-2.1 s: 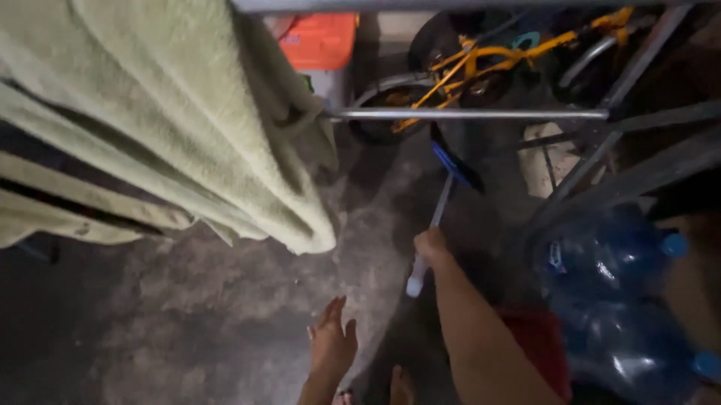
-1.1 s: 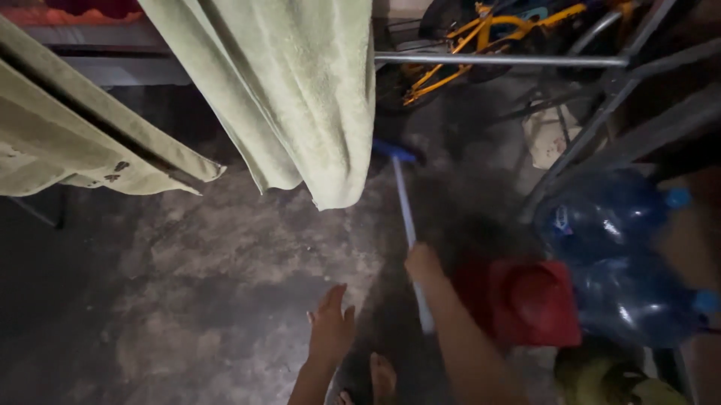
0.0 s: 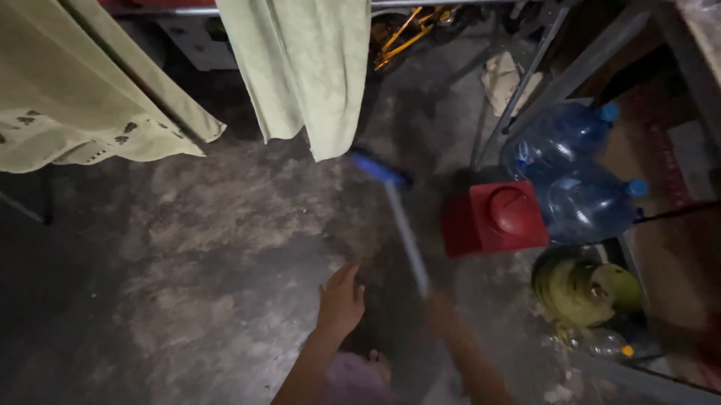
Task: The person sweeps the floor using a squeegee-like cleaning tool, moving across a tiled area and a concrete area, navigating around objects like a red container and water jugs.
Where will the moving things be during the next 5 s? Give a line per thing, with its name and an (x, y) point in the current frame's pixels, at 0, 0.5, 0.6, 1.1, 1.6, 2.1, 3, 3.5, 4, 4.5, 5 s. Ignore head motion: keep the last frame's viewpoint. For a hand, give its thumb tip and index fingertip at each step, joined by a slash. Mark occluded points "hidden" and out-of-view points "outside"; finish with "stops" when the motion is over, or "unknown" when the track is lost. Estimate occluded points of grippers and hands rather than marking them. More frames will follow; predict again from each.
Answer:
blue broom with pale handle: (404, 231) (441, 226) (421, 246) (371, 295) (380, 327) (296, 394) (307, 376) (266, 367) outside outside (268, 368)
left hand: (361, 286)/(355, 262) (353, 315)/(350, 293) (357, 314)/(354, 292) (318, 334)/(314, 306) (238, 396)/(237, 363) (270, 395)/(273, 363) outside/(221, 387) outside outside outside outside
right hand: (424, 299)/(426, 288) (433, 268)/(434, 267) (419, 302)/(420, 299) (394, 345)/(398, 347) (379, 389)/(383, 389) outside outside (306, 404)/(309, 404) outside outside (307, 362)/(302, 354)

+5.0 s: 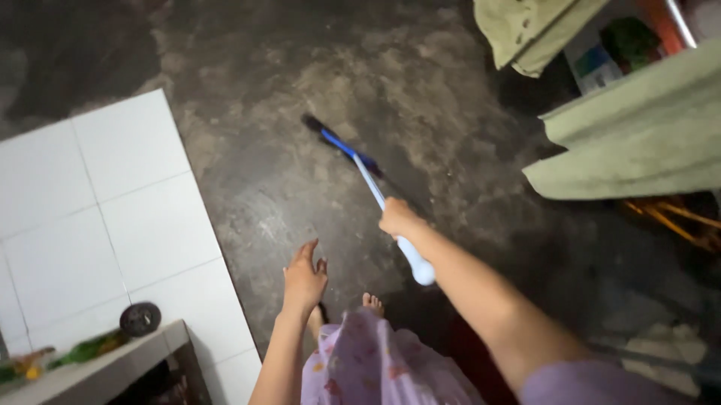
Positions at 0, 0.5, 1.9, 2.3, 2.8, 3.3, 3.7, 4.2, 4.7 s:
blue broom with pale handle: (374, 189) (345, 243) (290, 298) (327, 236) (367, 187) (348, 327) (381, 212) (348, 122) (463, 145)
left hand: (322, 260)/(314, 239) (319, 241)/(307, 222) (325, 262)/(306, 254) (318, 289)/(301, 276) (346, 259)/(324, 244) (369, 260)/(348, 246) (369, 226)/(352, 211) (333, 186)/(323, 167) (362, 127)/(365, 108)
right hand: (387, 221)/(389, 216) (378, 263)/(382, 263) (328, 281)/(328, 281) (358, 236)/(358, 238) (392, 197)/(394, 195) (411, 308)/(409, 309) (418, 215)/(418, 212) (370, 144)/(372, 139) (455, 182)/(455, 190)

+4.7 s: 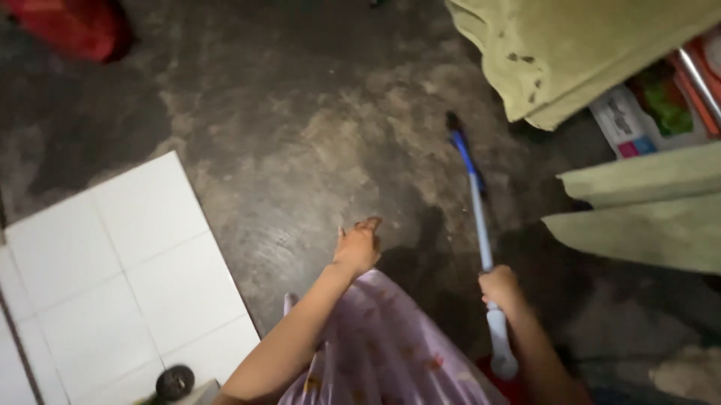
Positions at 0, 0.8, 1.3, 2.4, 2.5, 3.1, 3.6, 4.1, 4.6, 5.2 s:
blue broom with pale handle: (482, 231) (350, 216) (325, 191) (344, 223) (359, 218) (517, 237) (581, 179) (473, 211) (519, 227) (515, 248)
left hand: (375, 243)/(376, 219) (294, 180)/(302, 164) (281, 174)/(297, 152) (346, 195)/(366, 181) (359, 195)/(377, 185) (475, 197)/(484, 189) (466, 184)/(473, 175) (461, 205)/(469, 198) (449, 196)/(459, 189) (439, 194)/(450, 186)
right hand: (479, 273)/(480, 280) (318, 242)/(323, 252) (316, 228)/(319, 233) (336, 247)/(339, 249) (354, 246)/(356, 247) (468, 263)/(467, 268) (540, 205)/(540, 205) (413, 255)/(425, 249) (460, 261)/(463, 259) (456, 251)/(473, 263)

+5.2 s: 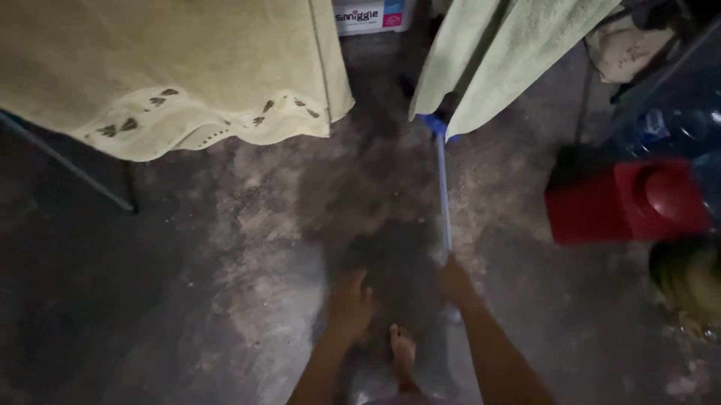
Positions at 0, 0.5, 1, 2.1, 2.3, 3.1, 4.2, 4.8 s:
blue broom with pale handle: (444, 202) (366, 343) (342, 197) (279, 293) (293, 305) (258, 197) (243, 171) (211, 213)
left hand: (369, 288)/(362, 269) (347, 336)/(345, 312) (295, 301)/(286, 284) (283, 334)/(277, 314) (266, 337)/(262, 317) (233, 302)/(226, 289) (189, 293)/(179, 280) (147, 315)/(142, 299)
right hand: (430, 265)/(447, 249) outside/(406, 404) (355, 257)/(360, 254) outside/(337, 397) (339, 400)/(345, 385) (289, 251)/(291, 245) (253, 221)/(254, 219) (260, 262)/(266, 256)

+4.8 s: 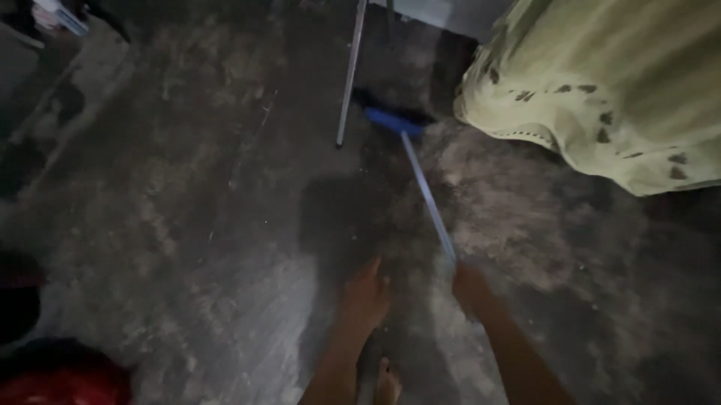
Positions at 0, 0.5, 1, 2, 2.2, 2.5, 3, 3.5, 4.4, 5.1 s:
blue broom with pale handle: (429, 199) (391, 265) (407, 222) (440, 249) (432, 291) (464, 345) (533, 353) outside outside outside
left hand: (384, 278)/(377, 258) (375, 307)/(364, 282) (351, 302)/(343, 277) (371, 319)/(366, 290) (380, 341)/(372, 310) (409, 386)/(399, 349) outside outside outside outside
right hand: (456, 273)/(458, 268) (400, 330)/(400, 327) (405, 263)/(409, 260) (432, 287)/(439, 283) (429, 335)/(436, 327) (474, 403)/(479, 396) outside/(532, 404) outside outside outside

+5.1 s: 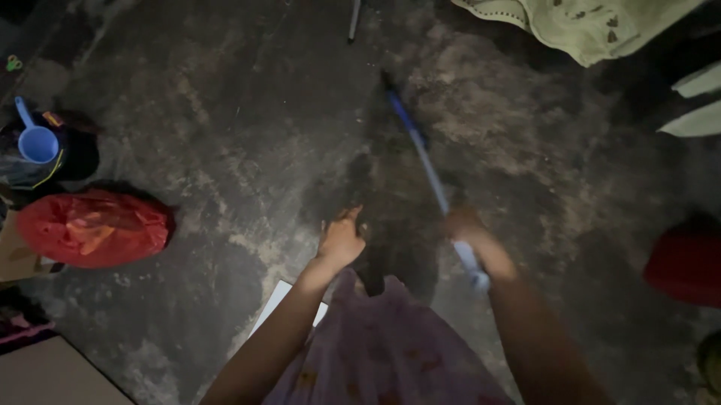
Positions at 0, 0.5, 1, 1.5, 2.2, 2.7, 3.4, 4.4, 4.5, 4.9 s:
blue broom with pale handle: (433, 180) (374, 200) (358, 186) (395, 90) (344, 238) (431, 238) (310, 268) (338, 338) (317, 331) (322, 314)
left hand: (362, 226)/(358, 204) (348, 214)/(342, 196) (326, 195)/(312, 179) (334, 187)/(320, 171) (327, 198)/(316, 181) (340, 257)/(336, 234) (328, 308)/(326, 283) (319, 333)/(321, 308) (298, 328)/(301, 304) (239, 314)/(243, 288)
right hand: (448, 228)/(450, 226) (390, 249)/(389, 239) (395, 207)/(385, 205) (400, 124)/(398, 120) (357, 259)/(348, 251) (421, 287)/(423, 285) (327, 342)/(327, 338) (349, 364)/(343, 367) (334, 348)/(325, 348) (323, 327)/(317, 331)

